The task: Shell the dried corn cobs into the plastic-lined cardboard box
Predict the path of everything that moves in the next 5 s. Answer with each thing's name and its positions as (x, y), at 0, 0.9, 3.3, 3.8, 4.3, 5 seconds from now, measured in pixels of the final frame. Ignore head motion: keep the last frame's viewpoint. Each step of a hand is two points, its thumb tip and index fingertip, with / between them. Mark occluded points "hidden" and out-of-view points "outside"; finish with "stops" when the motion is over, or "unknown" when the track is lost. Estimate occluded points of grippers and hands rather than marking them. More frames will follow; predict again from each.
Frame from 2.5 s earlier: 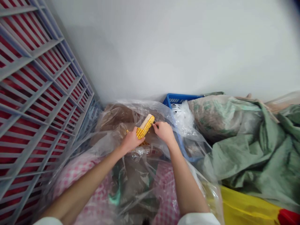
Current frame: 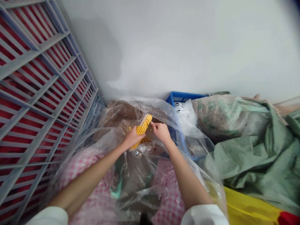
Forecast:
dried yellow corn cob: (141, 131) hidden (139, 131) (139, 129) (139, 127) (137, 125)
green-handled screwdriver: (152, 123) (151, 122) (146, 127) (146, 127) (156, 119) (176, 118)
right hand: (151, 123)/(152, 131) (151, 120)/(152, 128) (149, 125)/(145, 132) (150, 124)/(151, 129) (156, 119)/(154, 128) (172, 118)/(176, 127)

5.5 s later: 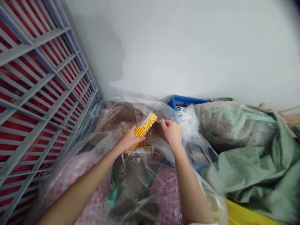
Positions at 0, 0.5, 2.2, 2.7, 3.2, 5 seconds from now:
dried yellow corn cob: (142, 131) (142, 136) (140, 143) (140, 144) (143, 141) (142, 146)
green-handled screwdriver: (162, 123) (158, 125) hidden hidden hidden (158, 139)
left hand: (144, 138)/(140, 131) (144, 143)/(138, 137) (146, 145)/(143, 143) (145, 145)/(143, 143) (147, 146)/(143, 141) (145, 151)/(140, 146)
right hand: (163, 121)/(164, 128) (160, 126)/(158, 130) (158, 131)/(155, 136) (158, 129)/(159, 133) (161, 127)/(161, 131) (155, 135)/(158, 134)

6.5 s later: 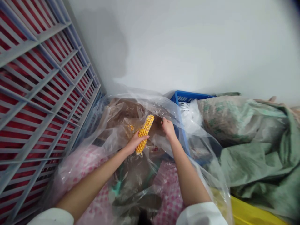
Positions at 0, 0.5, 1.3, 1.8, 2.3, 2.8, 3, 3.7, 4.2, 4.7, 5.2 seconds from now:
dried yellow corn cob: (145, 134) (144, 124) (146, 127) (147, 127) (151, 131) (147, 127) (145, 124) (141, 122) (143, 126) (152, 137) (149, 135)
green-handled screwdriver: (162, 119) (146, 129) (156, 119) (158, 118) (160, 116) (162, 115) (147, 138) (145, 135) (165, 118) hidden hidden
left hand: (149, 136)/(146, 134) (147, 129)/(144, 126) (149, 134)/(144, 131) (148, 135)/(142, 131) (150, 140)/(146, 136) (150, 134)/(145, 131) (148, 131)/(144, 127) (146, 128)/(143, 125) (148, 129)/(144, 126) (148, 130)/(152, 135) (149, 131)/(149, 133)
right hand: (162, 119)/(159, 123) (148, 127)/(146, 126) (167, 111)/(159, 115) (169, 113)/(157, 115) (166, 118)/(155, 116) (168, 112)/(162, 114) (147, 127)/(143, 130) (145, 133)/(146, 138) (164, 115)/(161, 119) (166, 109)/(159, 113) (151, 114)/(154, 116)

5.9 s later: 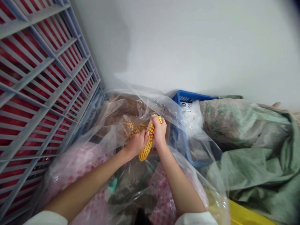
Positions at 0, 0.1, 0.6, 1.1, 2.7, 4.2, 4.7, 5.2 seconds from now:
dried yellow corn cob: (150, 138) (150, 139) (152, 137) (148, 138) (145, 141) (150, 132) (148, 129) (146, 126)
green-handled screwdriver: hidden hidden (164, 117) (160, 113) (154, 113) (164, 111) stops
left hand: (148, 133)/(148, 137) (147, 133)/(148, 138) (146, 126)/(149, 129) (148, 128)/(149, 133) (144, 121)/(145, 133) (156, 143)/(148, 127) (153, 138)/(147, 126) (150, 135)/(143, 123)
right hand: (153, 117)/(155, 119) (153, 118)/(155, 119) (155, 116)/(157, 118) (151, 116)/(153, 119) (150, 116)/(148, 123) (159, 111)/(157, 115) unknown

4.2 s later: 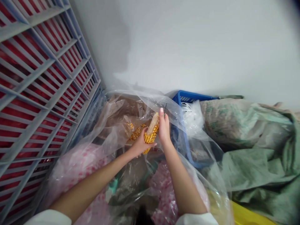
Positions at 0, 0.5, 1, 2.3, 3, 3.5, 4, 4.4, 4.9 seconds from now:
dried yellow corn cob: (151, 133) (149, 129) (147, 127) (146, 126) (146, 126) (141, 121) (142, 123) stops
green-handled screwdriver: (165, 111) (166, 112) (167, 113) (164, 113) (164, 113) (173, 115) (174, 120) (171, 119) (171, 118)
left hand: (157, 144)/(148, 128) (154, 138)/(147, 126) (151, 136)/(143, 124) (147, 136)/(144, 123) (145, 134)/(143, 123) (133, 126)/(140, 116) (134, 128)/(143, 118) stops

